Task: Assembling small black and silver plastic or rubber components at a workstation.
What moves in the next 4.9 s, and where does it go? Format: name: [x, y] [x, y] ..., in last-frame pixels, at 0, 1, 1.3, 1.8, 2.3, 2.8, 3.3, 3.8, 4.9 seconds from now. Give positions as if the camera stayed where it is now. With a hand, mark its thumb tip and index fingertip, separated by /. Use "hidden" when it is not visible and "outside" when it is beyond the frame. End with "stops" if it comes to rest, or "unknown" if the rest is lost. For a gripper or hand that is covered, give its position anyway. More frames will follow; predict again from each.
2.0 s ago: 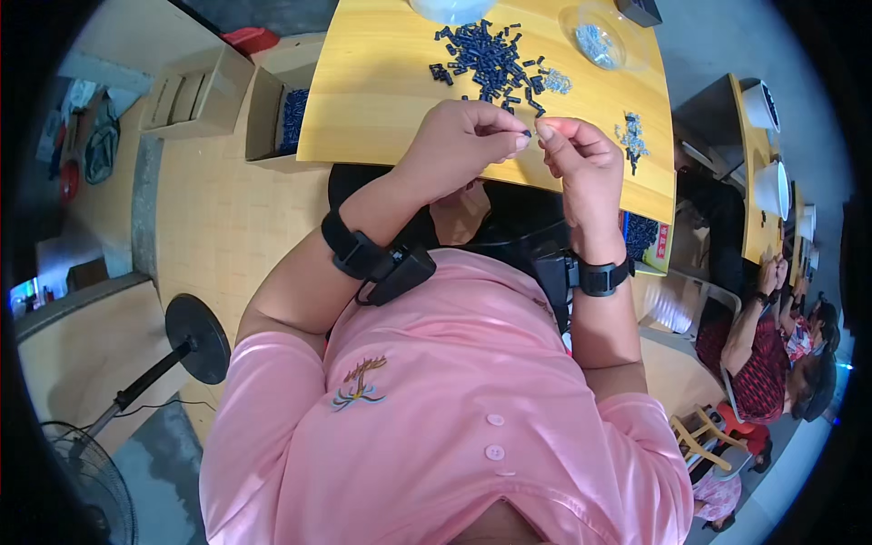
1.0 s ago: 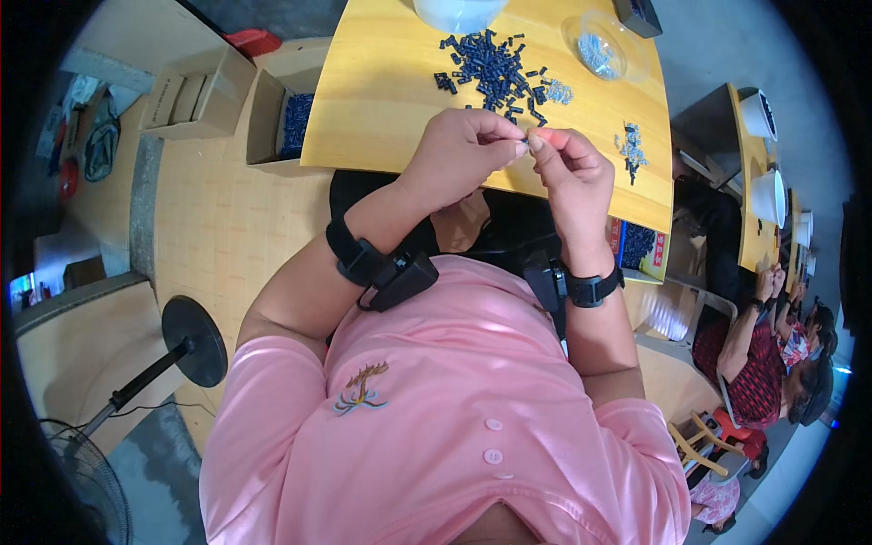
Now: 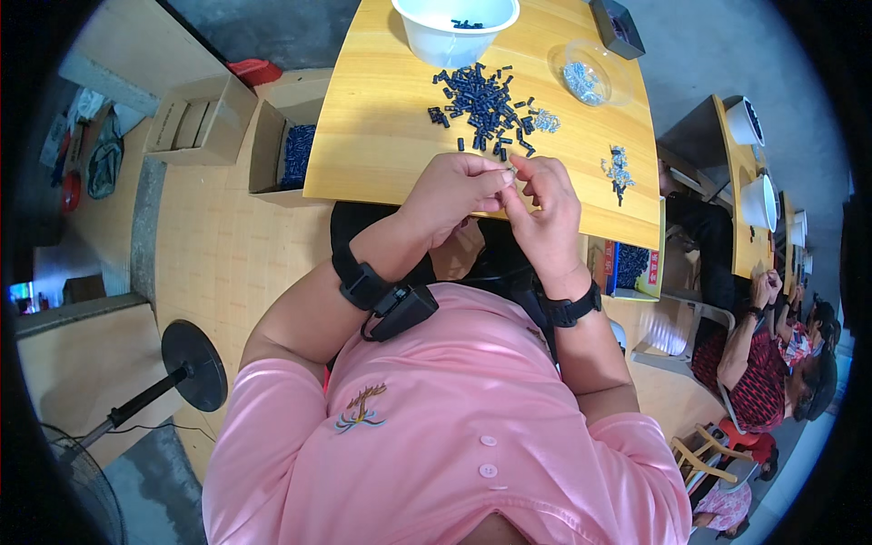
small black plastic clip piece: [510, 170] [497, 157] [479, 150] [452, 135] [482, 139] [467, 132] [485, 128] [503, 120] [524, 121]
small black plastic clip piece: [530, 153] [530, 153] [530, 153] [530, 153] [536, 121] [531, 117] [555, 116] [523, 120] [534, 120]
small silver metal spring: [512, 170] [500, 155] hidden hidden hidden hidden [486, 130] [505, 120] [528, 121]
left hand: [507, 175]/[510, 180] [494, 163]/[499, 163] [479, 153]/[483, 156] [445, 131]/[449, 137] [473, 137]/[477, 141] [462, 133]/[464, 137] [478, 131]/[482, 131] [499, 129]/[500, 123] [520, 129]/[517, 121]
right hand: [510, 188]/[516, 164] [507, 180]/[510, 156] [486, 173]/[490, 152] [536, 130]/[538, 120] [544, 124]/[547, 117] [541, 120]/[538, 114] [550, 120]/[548, 112] [529, 121]/[521, 112] [542, 119]/[539, 117]

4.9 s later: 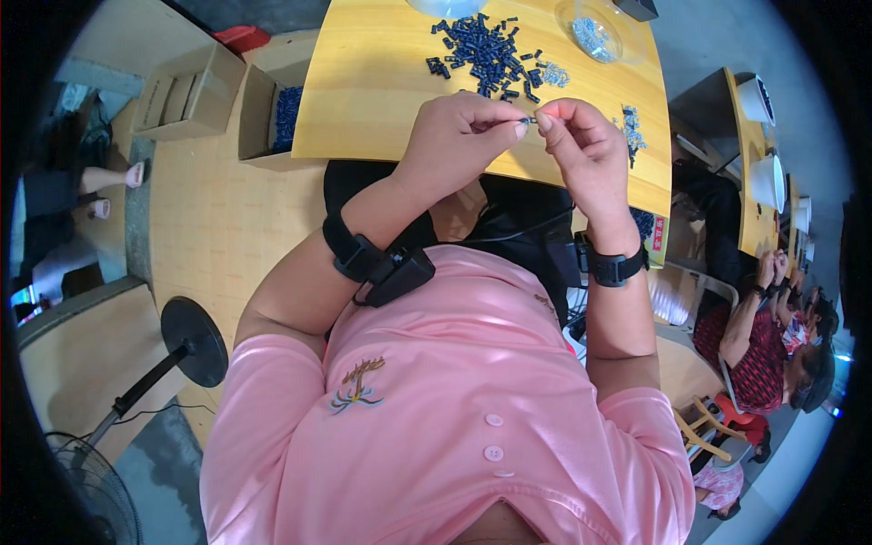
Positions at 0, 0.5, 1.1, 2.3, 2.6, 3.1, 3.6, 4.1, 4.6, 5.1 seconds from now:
small black plastic clip piece: [534, 120] [535, 119] [536, 128] [550, 153] [559, 156] [529, 134] [526, 124] [492, 117] [488, 108] [496, 112]
left hand: [520, 129]/[517, 121] [517, 129]/[519, 118] [524, 135]/[524, 130] [523, 134]/[524, 136] [521, 137]/[527, 136] [516, 137]/[517, 137] [523, 122]/[528, 123] [517, 123]/[521, 117] [518, 123]/[523, 123] [517, 124]/[523, 126]
right hand: [542, 119]/[539, 117] [543, 120]/[543, 116] [544, 127]/[542, 122] [544, 132]/[538, 122] [548, 130]/[543, 120] [535, 128]/[532, 121] [548, 121]/[544, 101] [543, 119]/[542, 99] [540, 120]/[538, 102] [540, 127]/[539, 111]

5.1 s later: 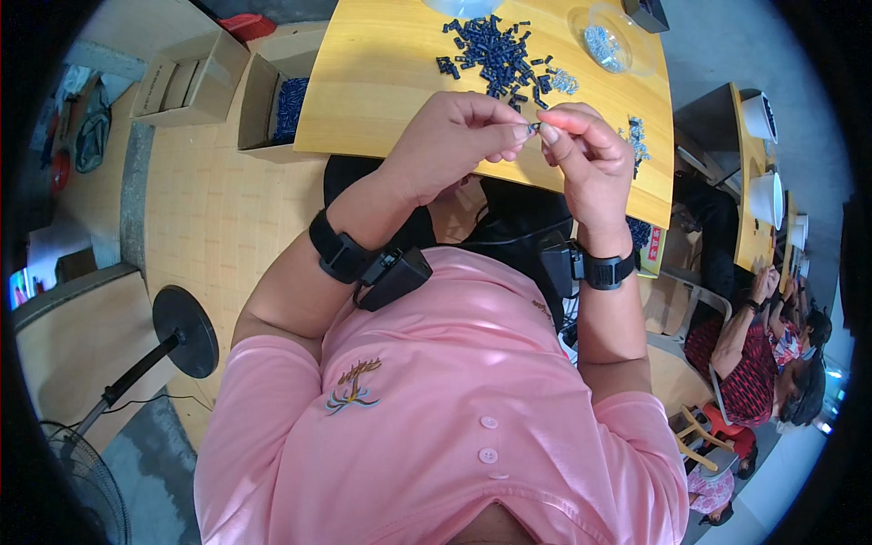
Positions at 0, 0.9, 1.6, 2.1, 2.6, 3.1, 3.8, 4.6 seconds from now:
small black plastic clip piece: [530, 128] [523, 124] [530, 140] [524, 136] [525, 135] [524, 129] [524, 111] [520, 120]
left hand: [523, 129]/[528, 131] [521, 136]/[520, 137] [524, 141]/[525, 144] [519, 143]/[525, 141] [519, 141]/[524, 136] [517, 140]/[518, 135] [506, 115]/[512, 104] [507, 116]/[518, 125]
right hand: [545, 132]/[544, 117] [534, 137]/[530, 118] [542, 144]/[537, 127] [536, 130]/[534, 112] [543, 128]/[543, 118] [540, 132]/[539, 121] [521, 141]/[523, 126] [531, 133]/[534, 114]

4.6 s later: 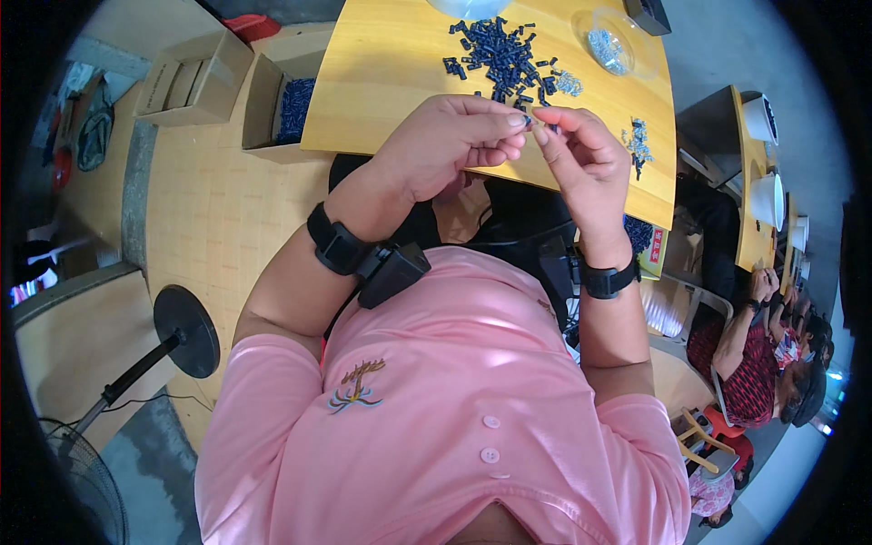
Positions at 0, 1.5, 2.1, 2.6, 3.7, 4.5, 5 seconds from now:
small black plastic clip piece: [526, 121] [492, 138] [515, 135] [522, 140] [519, 123] [516, 116] [529, 124]
small black plastic clip piece: [555, 128] [518, 153] [540, 137] [531, 140] [528, 136] [520, 123] [536, 122]
small silver metal spring: [529, 121] hidden [518, 136] [524, 140] hidden hidden hidden
left hand: [514, 116]/[523, 126] [481, 132]/[487, 140] [506, 141]/[510, 137] [513, 146]/[515, 140] [513, 131]/[513, 120] [512, 126]/[512, 116] [522, 132]/[524, 119]
right hand: [537, 134]/[539, 116] [516, 161]/[512, 141] [548, 145]/[542, 128] [543, 147]/[534, 130] [529, 145]/[533, 121] [526, 130]/[522, 124] [550, 126]/[547, 115]

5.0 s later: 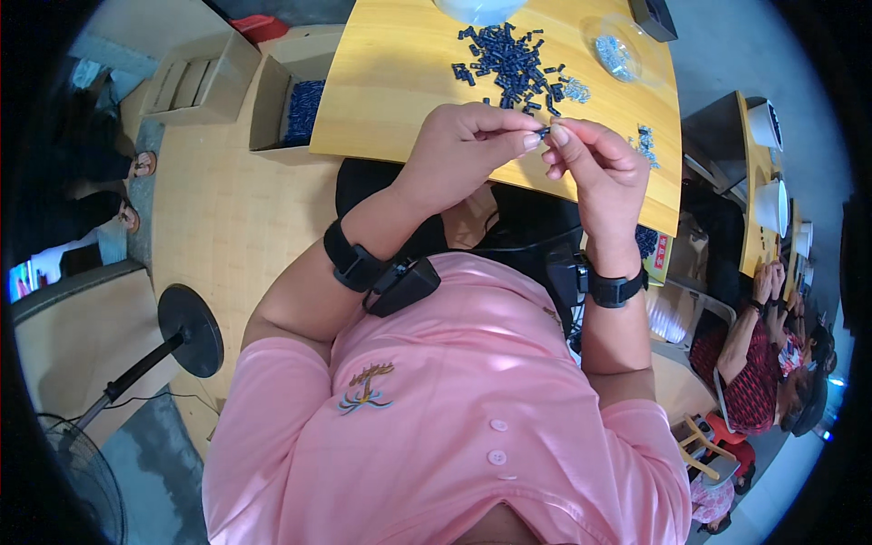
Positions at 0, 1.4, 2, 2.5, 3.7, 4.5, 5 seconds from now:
small black plastic clip piece: [538, 132] [532, 116] [517, 118] [524, 104] [517, 131] [513, 148] [512, 150]
small black plastic clip piece: [545, 131] [538, 116] [522, 117] [528, 102] [521, 130] [515, 147] hidden
left hand: [531, 141]/[533, 127] [525, 128]/[527, 121] [514, 126]/[517, 126] [520, 116]/[522, 114] [513, 135]/[517, 149] [504, 152]/[508, 164] [507, 154]/[508, 163]
right hand: [558, 135]/[556, 123] [548, 116]/[543, 119] [530, 113]/[527, 119] [534, 108]/[529, 107] [516, 146]/[528, 126] [509, 160]/[530, 156] [508, 167]/[530, 158]

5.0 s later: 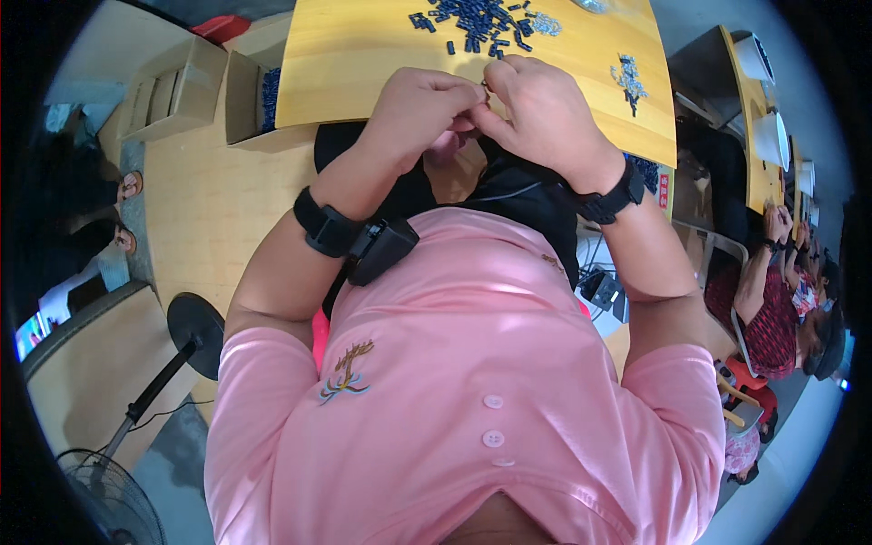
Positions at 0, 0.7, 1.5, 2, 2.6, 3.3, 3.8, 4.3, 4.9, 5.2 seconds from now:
small black plastic clip piece: [484, 87] [477, 95] [308, 70] [247, 73] hidden hidden hidden hidden hidden hidden
small black plastic clip piece: [451, 48] [451, 48] [451, 48] [451, 48] [451, 48] [457, 69] [467, 62] [467, 69] [488, 74] [470, 82]
left hand: [479, 91]/[483, 101] [474, 94]/[479, 109] [458, 111]/[462, 117] [247, 71]/[255, 74] [323, 46]/[334, 43] [450, 57]/[454, 64] [473, 73]/[474, 56] [474, 76]/[474, 52] [475, 78]/[476, 66] [468, 87]/[472, 84]
right hand: [481, 103]/[504, 92] [472, 111]/[495, 100] [471, 132]/[482, 121] [495, 109]/[506, 97] [459, 62]/[474, 61] [464, 72]/[469, 65] [477, 81]/[479, 64] [480, 83]/[478, 65] [496, 82]/[494, 72] [481, 88]/[481, 80]

